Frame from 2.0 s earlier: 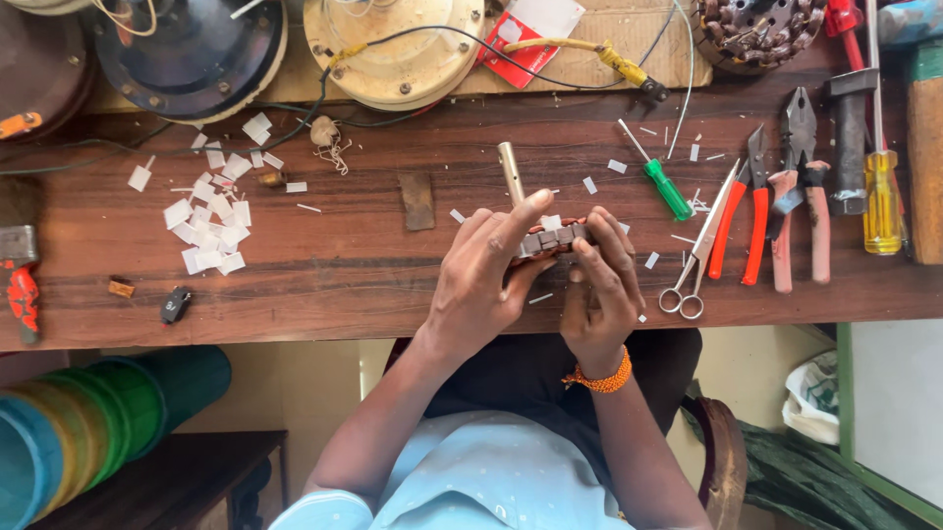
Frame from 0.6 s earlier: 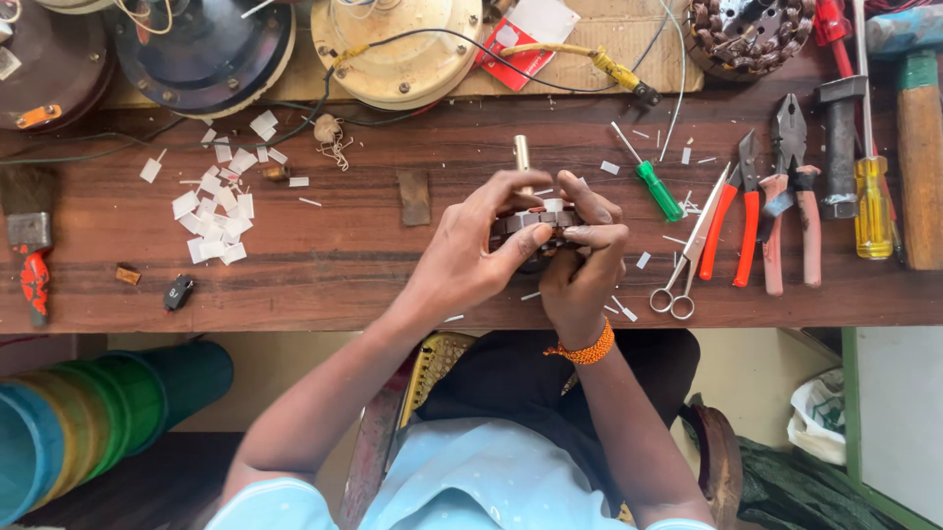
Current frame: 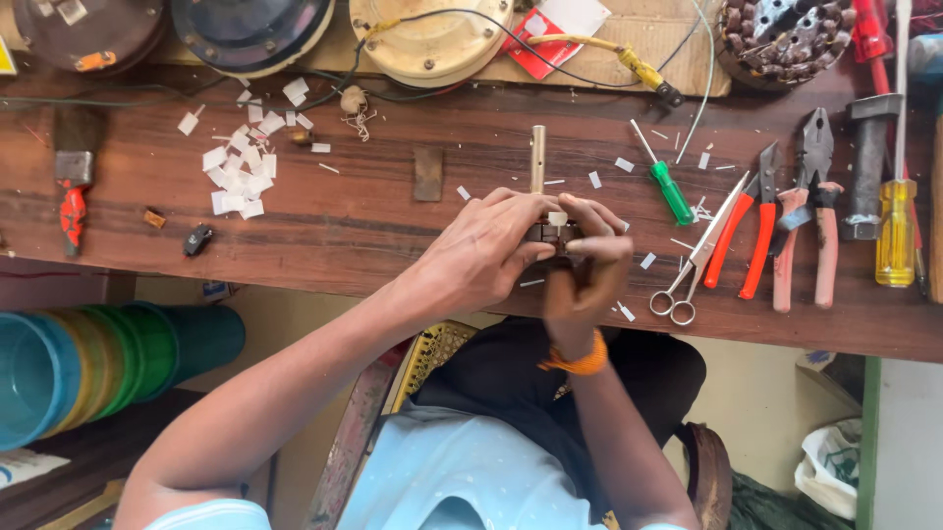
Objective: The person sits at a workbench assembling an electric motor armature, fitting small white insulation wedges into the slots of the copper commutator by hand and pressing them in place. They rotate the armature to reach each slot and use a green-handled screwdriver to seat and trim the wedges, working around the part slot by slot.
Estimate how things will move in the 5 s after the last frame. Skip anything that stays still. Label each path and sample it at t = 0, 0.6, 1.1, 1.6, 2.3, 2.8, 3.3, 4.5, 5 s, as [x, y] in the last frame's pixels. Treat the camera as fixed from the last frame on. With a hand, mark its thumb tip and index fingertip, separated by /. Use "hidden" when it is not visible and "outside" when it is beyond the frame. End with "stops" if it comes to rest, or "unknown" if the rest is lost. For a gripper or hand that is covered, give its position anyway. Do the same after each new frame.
copper-wound motor armature with shaft: [548, 234] [551, 244] [560, 207] [539, 191] stops
steel scissors: [701, 253] [701, 253] [701, 253] [701, 253] [701, 253] [701, 253] [701, 253] [605, 401] [573, 383]
small white insulation wedge: [557, 218] hidden hidden hidden hidden [468, 359] [513, 377] [589, 349] [588, 335]
left hand: [548, 252]/[558, 207] [542, 266]/[539, 229] [592, 183]/[584, 143] [394, 136]/[391, 104] [326, 188]/[326, 179] [461, 348]/[465, 351] [505, 378]/[507, 371] [579, 342]/[584, 337] [576, 330]/[582, 328]
right hand: [571, 239]/[584, 238] [558, 230]/[554, 230] [632, 175]/[642, 168] [721, 300]/[730, 302] [713, 378]/[710, 372] [476, 373]/[488, 357] [528, 382]/[534, 379] [563, 473]/[566, 419] [541, 444]/[535, 406]

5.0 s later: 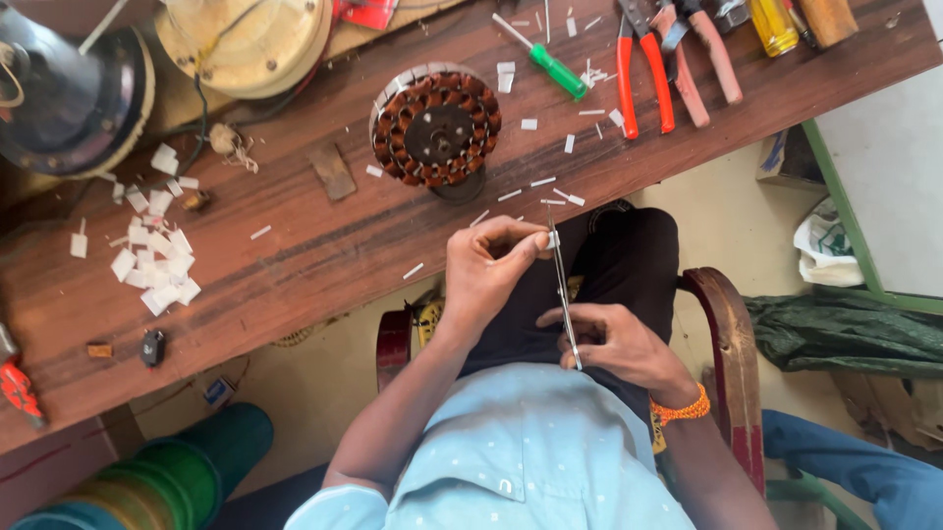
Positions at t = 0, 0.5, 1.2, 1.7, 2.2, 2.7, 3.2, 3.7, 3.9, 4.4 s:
copper-wound motor armature with shaft: [435, 128] [435, 128] [435, 128] [435, 128] [447, 124] [464, 150] stops
steel scissors: [563, 289] [608, 278] [584, 87] stops
small white insulation wedge: [553, 238] [542, 228] [518, 244] [529, 256] [556, 115] [498, 142] [491, 159] [474, 150] stops
left hand: [540, 240]/[545, 235] [536, 231]/[541, 222] [516, 251]/[516, 233] [527, 259]/[531, 208] [448, 111]/[416, 55] [467, 166]/[444, 122] [469, 173]/[456, 102] [472, 173]/[451, 100] [468, 163]/[452, 107] [472, 168]/[460, 125]
right hand: [564, 356]/[544, 328] [617, 334]/[601, 303] [579, 200]/[576, 184] [535, 257]/[537, 244] [556, 115]/[567, 101] [501, 136]/[511, 133] [498, 148]/[500, 148] [489, 153]/[484, 136] [492, 154]/[490, 133] [489, 161]/[485, 145]

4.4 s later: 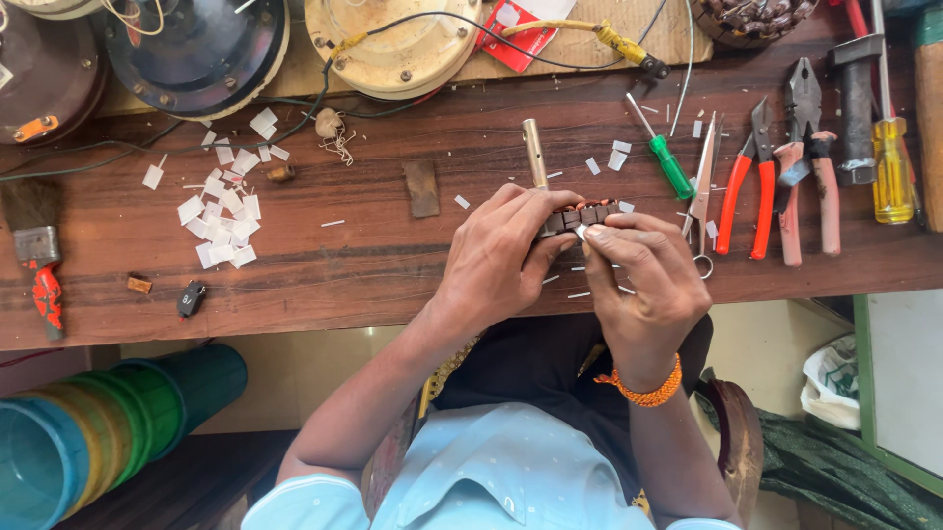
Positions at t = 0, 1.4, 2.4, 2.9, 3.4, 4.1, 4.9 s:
copper-wound motor armature with shaft: [567, 221] [573, 236] [556, 259] [557, 261] [560, 254] [567, 236] [547, 188]
small white insulation wedge: [582, 231] [579, 253] [577, 280] hidden hidden hidden hidden
left hand: [568, 240]/[573, 199] [564, 263]/[581, 215] [577, 281]/[552, 241] [577, 284]/[554, 249] [580, 274]/[554, 244] [574, 256]/[577, 212] [544, 176]/[540, 120]
right hand: [586, 240]/[593, 229] [583, 253]/[593, 240] [579, 282]/[587, 234] [572, 284]/[587, 243] [577, 277]/[591, 236] [713, 251]/[715, 233] [621, 161]/[623, 151]

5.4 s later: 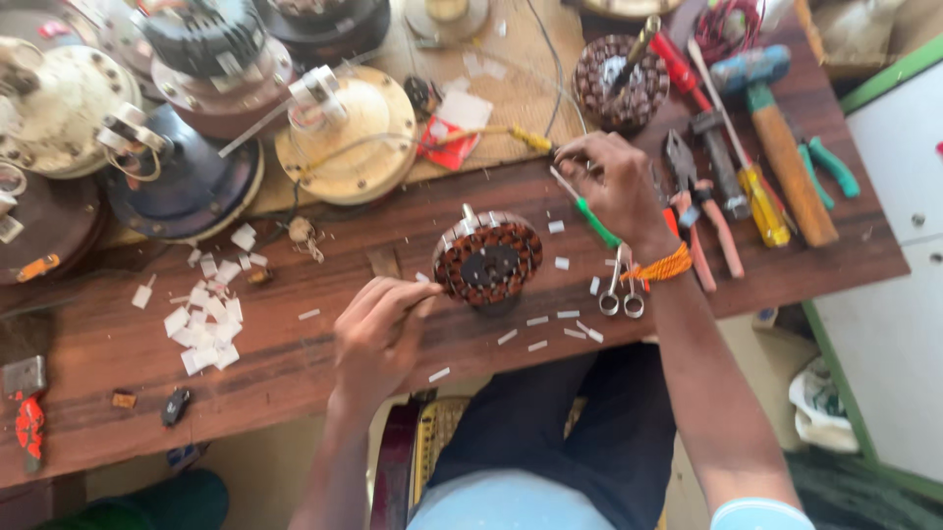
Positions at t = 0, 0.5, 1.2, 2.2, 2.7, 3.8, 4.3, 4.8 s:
small white insulation wedge: hidden hidden hidden hidden hidden [546, 399] [571, 381] [561, 361]
left hand: [431, 302]/[433, 291] [383, 371]/[384, 360] [366, 346]/[367, 339] [663, 421]/[659, 418] [505, 389]/[500, 388] [539, 409]/[535, 403] [565, 391]/[565, 377] [556, 363]/[555, 367]
right hand: [564, 162]/[563, 150] [502, 2]/outside [615, 251]/[604, 243] [654, 419]/[670, 413] [512, 383]/[520, 375] [562, 402]/[562, 400] [579, 385]/[583, 382] [564, 372]/[568, 356]

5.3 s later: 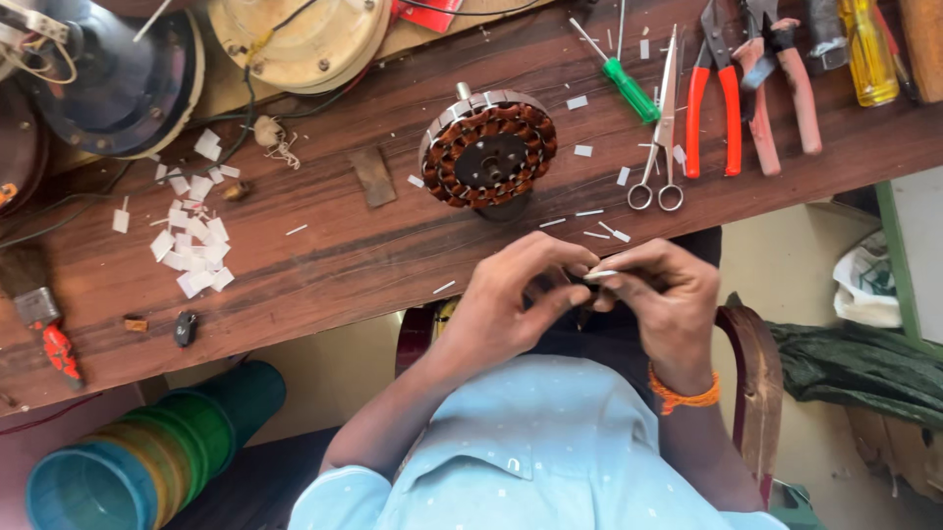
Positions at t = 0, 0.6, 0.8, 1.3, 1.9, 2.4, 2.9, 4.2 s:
copper-wound motor armature with shaft: [488, 150] [488, 150] [488, 150] [488, 150] [488, 150] [488, 150] [488, 150] [512, 165]
steel scissors: [663, 130] [667, 147] [678, 194] [615, 296] [602, 306] [705, 139] [667, 140] [641, 133]
small white insulation wedge: [600, 274] [576, 246] [587, 238] [620, 250] [594, 239] [568, 263] [579, 263] [592, 201]
left hand: [572, 289]/[573, 265] [564, 242]/[573, 231] [576, 240]/[582, 230] [611, 246]/[617, 240] [589, 235]/[595, 234] [553, 259]/[564, 248] [567, 259]/[573, 252] [523, 170]/[501, 127]
right hand: [613, 270]/[615, 265] [663, 213]/[689, 187] [674, 259]/[707, 213] [589, 378]/[578, 316] [591, 372]/[584, 350] [690, 205]/[726, 190] [703, 190]/[694, 185] [599, 199]/[609, 192]

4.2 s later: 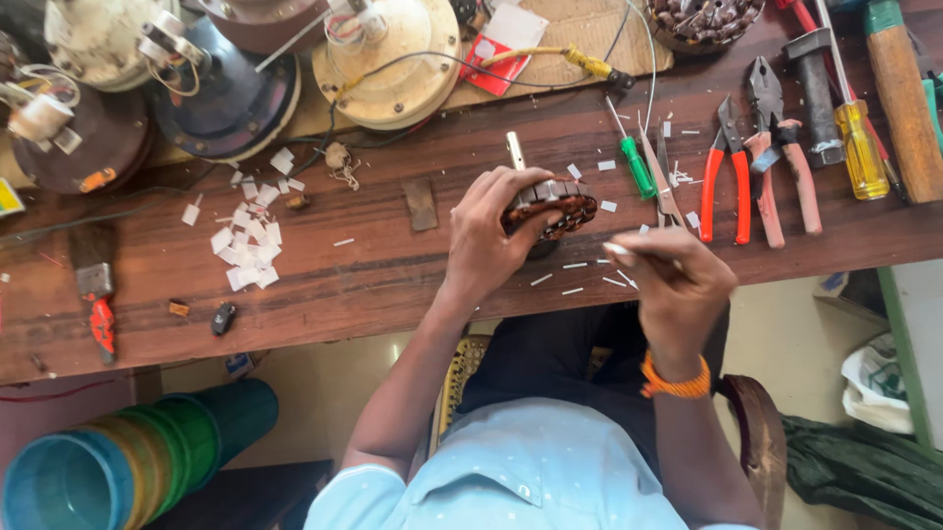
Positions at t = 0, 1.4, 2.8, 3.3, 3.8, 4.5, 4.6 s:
copper-wound motor armature with shaft: [547, 208] [554, 225] [555, 218] [559, 218] [542, 225] [539, 237] [540, 238]
small white insulation wedge: [614, 247] [565, 233] [564, 225] [561, 225] [559, 232] [560, 247] [561, 248]
left hand: [556, 213]/[542, 174] [554, 242]/[555, 201] [554, 240]/[555, 196] [553, 242]/[555, 199] [559, 252]/[540, 195] [561, 251]/[538, 217] [561, 252]/[539, 217]
right hand: [621, 247]/[630, 240] [575, 240]/[575, 232] [584, 241]/[564, 219] [588, 246]/[564, 222] [561, 238]/[564, 191] [561, 248]/[557, 204] [560, 250]/[558, 208]

